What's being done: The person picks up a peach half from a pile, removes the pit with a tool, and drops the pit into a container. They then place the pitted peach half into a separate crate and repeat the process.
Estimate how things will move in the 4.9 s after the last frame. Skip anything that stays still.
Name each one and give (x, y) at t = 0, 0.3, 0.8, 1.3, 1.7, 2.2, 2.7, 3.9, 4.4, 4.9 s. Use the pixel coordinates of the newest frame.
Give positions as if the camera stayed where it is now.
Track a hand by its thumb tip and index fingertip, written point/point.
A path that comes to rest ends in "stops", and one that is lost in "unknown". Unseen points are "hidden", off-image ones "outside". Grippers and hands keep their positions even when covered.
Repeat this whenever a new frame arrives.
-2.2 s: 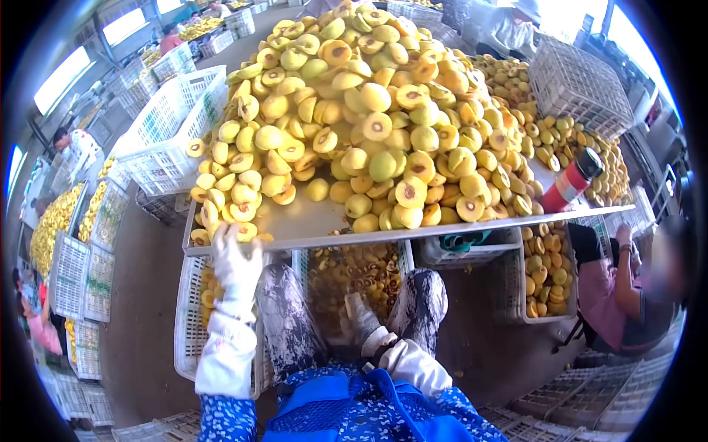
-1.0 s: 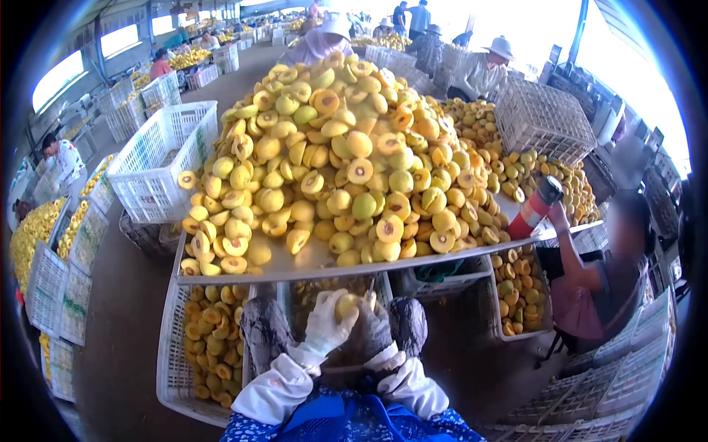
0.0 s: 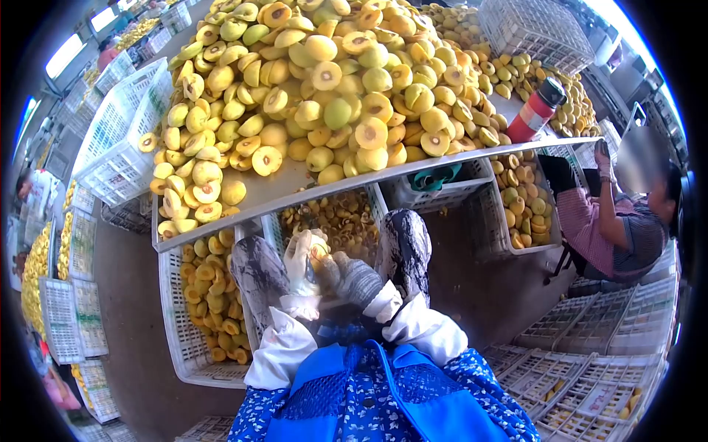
yellow peach half: (317, 254) (320, 245) (326, 246) (331, 247) (312, 252) (299, 264) hidden hidden hidden hidden
yellow peach half: (267, 161) (267, 161) (267, 161) (267, 161) (267, 161) (267, 161) (267, 161) (319, 222) (333, 231) (341, 237)
small metal pitting tool: (324, 260) (326, 257) (330, 255) (326, 256) (310, 280) (348, 249) (329, 262) (323, 237) (330, 246) (338, 244)
left hand: (305, 233)/(313, 235) (307, 232)/(316, 235) (317, 232)/(321, 233) (319, 232)/(332, 238) (291, 229)/(313, 229) (280, 241)/(313, 213) (221, 215)/(204, 205) (309, 217)/(309, 205) (311, 216)/(321, 223) (322, 226)/(331, 216)
right hand: (326, 268)/(330, 262) (327, 267)/(325, 266) (331, 258)/(326, 273) (347, 259)/(336, 284) (324, 283)/(312, 285) (337, 276)/(333, 254) (323, 275)/(323, 265) (328, 250)/(331, 245) (334, 262)/(332, 249) (345, 255)/(336, 255)

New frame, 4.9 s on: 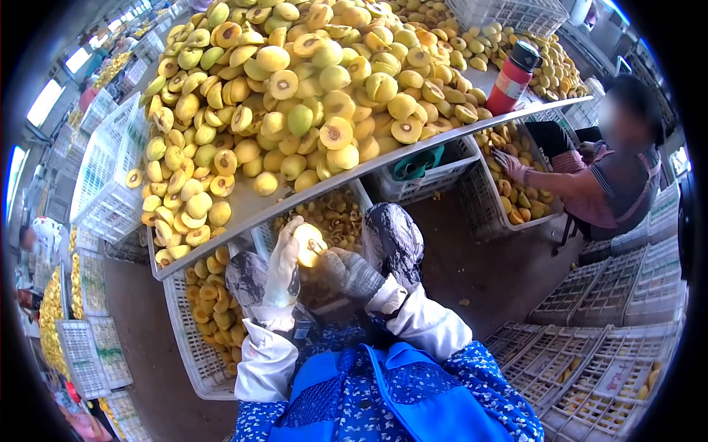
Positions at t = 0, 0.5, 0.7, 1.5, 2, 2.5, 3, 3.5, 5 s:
yellow peach half: (309, 244) (309, 258) (311, 259) (318, 284) (303, 265) (307, 264) (305, 255) (309, 259) hidden
small metal pitting tool: (317, 250) (321, 263) (319, 262) (336, 275) (318, 264) (315, 275) (309, 268) (313, 273) (311, 247)
left hand: (291, 236)/(301, 225) (286, 239)/(312, 241) (289, 244)/(314, 245) (319, 292)/(316, 258) (299, 243)/(297, 234) (302, 253)/(299, 253) (293, 243)/(295, 247) (299, 246)/(307, 249) (178, 275)/(174, 269)
right hand: (325, 259)/(317, 260) (337, 270)/(330, 259) (327, 277)/(318, 261) (345, 291)/(347, 277) (319, 275)/(329, 265) (314, 274)/(310, 283) (310, 269)/(310, 285) (310, 270)/(318, 296) (303, 265)/(305, 276)

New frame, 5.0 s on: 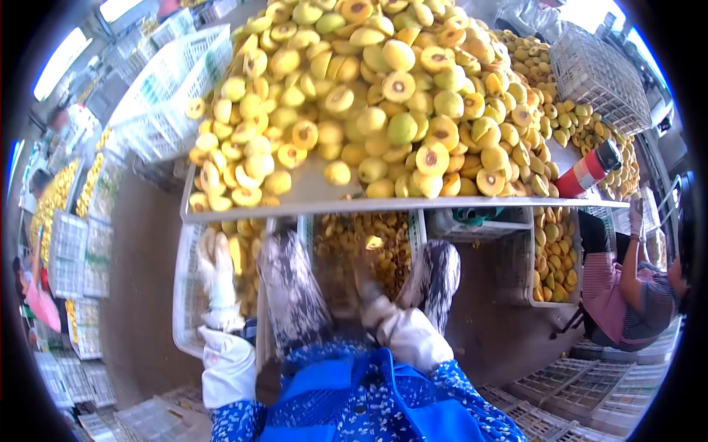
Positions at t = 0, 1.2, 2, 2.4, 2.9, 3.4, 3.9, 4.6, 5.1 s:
yellow peach half: (304, 135) (355, 244) (357, 258) (358, 263) (373, 273) (340, 265) hidden hidden hidden
yellow peach half: (337, 173) (337, 173) (337, 173) (337, 173) (337, 173) (337, 173) (342, 171) (353, 247) (351, 257)
small metal pitting tool: (364, 256) (370, 242) (362, 270) (358, 273) (367, 285) (364, 272) (366, 265) (352, 258) (352, 274)
left hand: (218, 234)/(214, 225) (348, 239)/(356, 244) (341, 244)/(354, 242) (340, 250)/(354, 247) (367, 253)/(380, 259) (323, 240)/(337, 244) (353, 179)/(346, 154) (343, 235)/(355, 234) (336, 244)/(355, 250)
right hand: (350, 271)/(346, 282) (359, 257)/(363, 240) (366, 285)/(366, 272) (358, 285)/(357, 270) (378, 280)/(370, 303) (373, 278)/(358, 303) (370, 268)/(361, 284) (353, 277)/(350, 264) (358, 284)/(357, 278)

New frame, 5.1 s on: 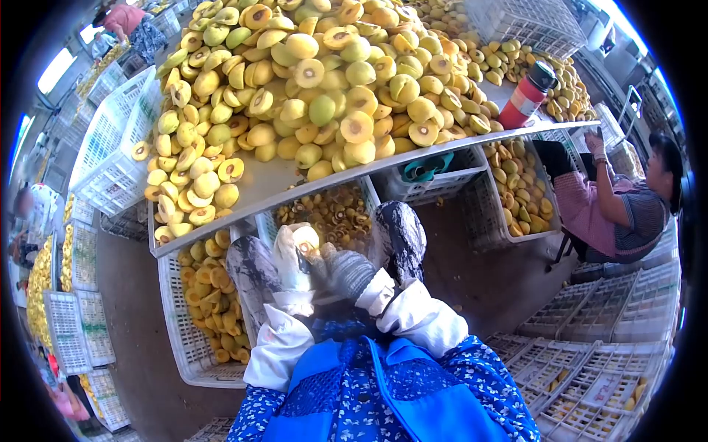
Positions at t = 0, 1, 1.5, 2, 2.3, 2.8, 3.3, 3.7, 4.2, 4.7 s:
yellow peach half: (304, 240) (237, 244) hidden hidden hidden hidden hidden hidden hidden hidden
yellow peach half: (231, 170) (231, 170) (245, 168) (263, 165) (272, 207) (300, 224) (311, 229) (314, 230) (335, 243) (264, 256)
small metal pitting tool: (311, 255) (316, 242) (315, 248) (329, 247) (314, 223) (310, 236) (312, 240) (319, 243) (332, 255) (315, 244)
left hand: (284, 229)/(304, 231) (244, 228)/(242, 228) (235, 171)/(229, 147) (265, 166)/(263, 157) (243, 191)/(277, 188) (278, 213)/(292, 207) (292, 213)/(303, 213) (297, 213)/(303, 213) (330, 228)/(337, 228) (242, 238)/(263, 235)
right hand: (319, 262)/(317, 258) (319, 248)/(315, 267) (318, 247)/(319, 267) (330, 249)/(322, 251) (321, 237)/(325, 240) (312, 245)/(312, 237) (317, 250)/(315, 244) (319, 257)/(312, 251) (334, 254)/(338, 281) (328, 232)/(303, 247)

